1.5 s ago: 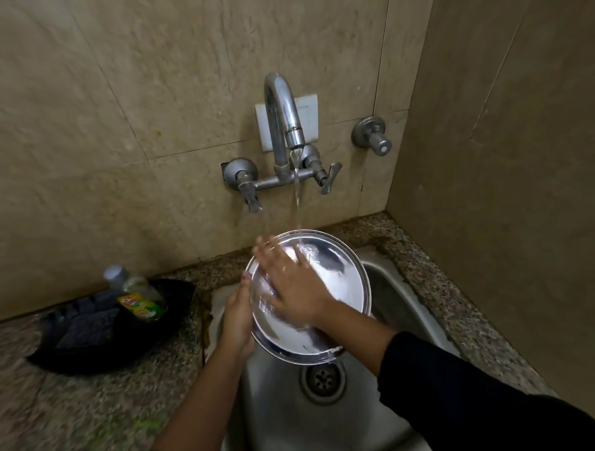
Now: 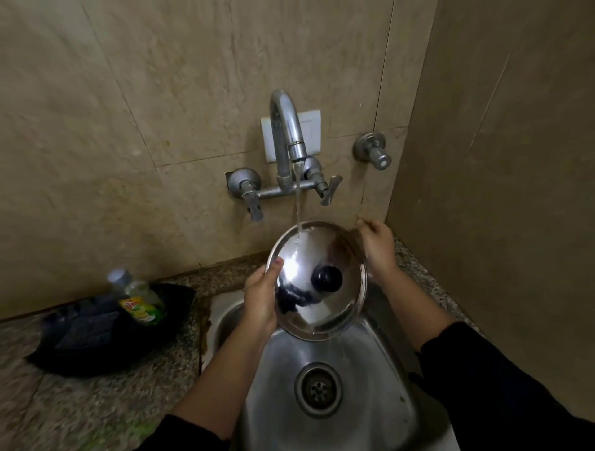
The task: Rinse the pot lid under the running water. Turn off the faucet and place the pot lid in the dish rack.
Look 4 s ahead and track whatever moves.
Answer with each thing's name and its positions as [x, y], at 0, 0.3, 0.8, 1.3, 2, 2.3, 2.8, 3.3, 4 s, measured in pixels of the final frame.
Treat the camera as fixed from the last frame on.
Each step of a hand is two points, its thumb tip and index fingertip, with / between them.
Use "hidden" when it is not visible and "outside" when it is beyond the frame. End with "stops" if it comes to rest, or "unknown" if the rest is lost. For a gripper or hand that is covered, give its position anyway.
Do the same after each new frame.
steel pot lid with black knob: [317, 281] [310, 290] [285, 298] [294, 304] outside outside outside outside outside
left hand: [285, 260]/[289, 263] [274, 261]/[281, 264] [236, 279]/[242, 293] [235, 323]/[243, 311] outside outside outside outside outside
right hand: [356, 220]/[351, 219] [318, 195]/[321, 191] [327, 235]/[326, 241] [336, 279]/[324, 275] [50, 289]/[43, 286] outside outside outside outside

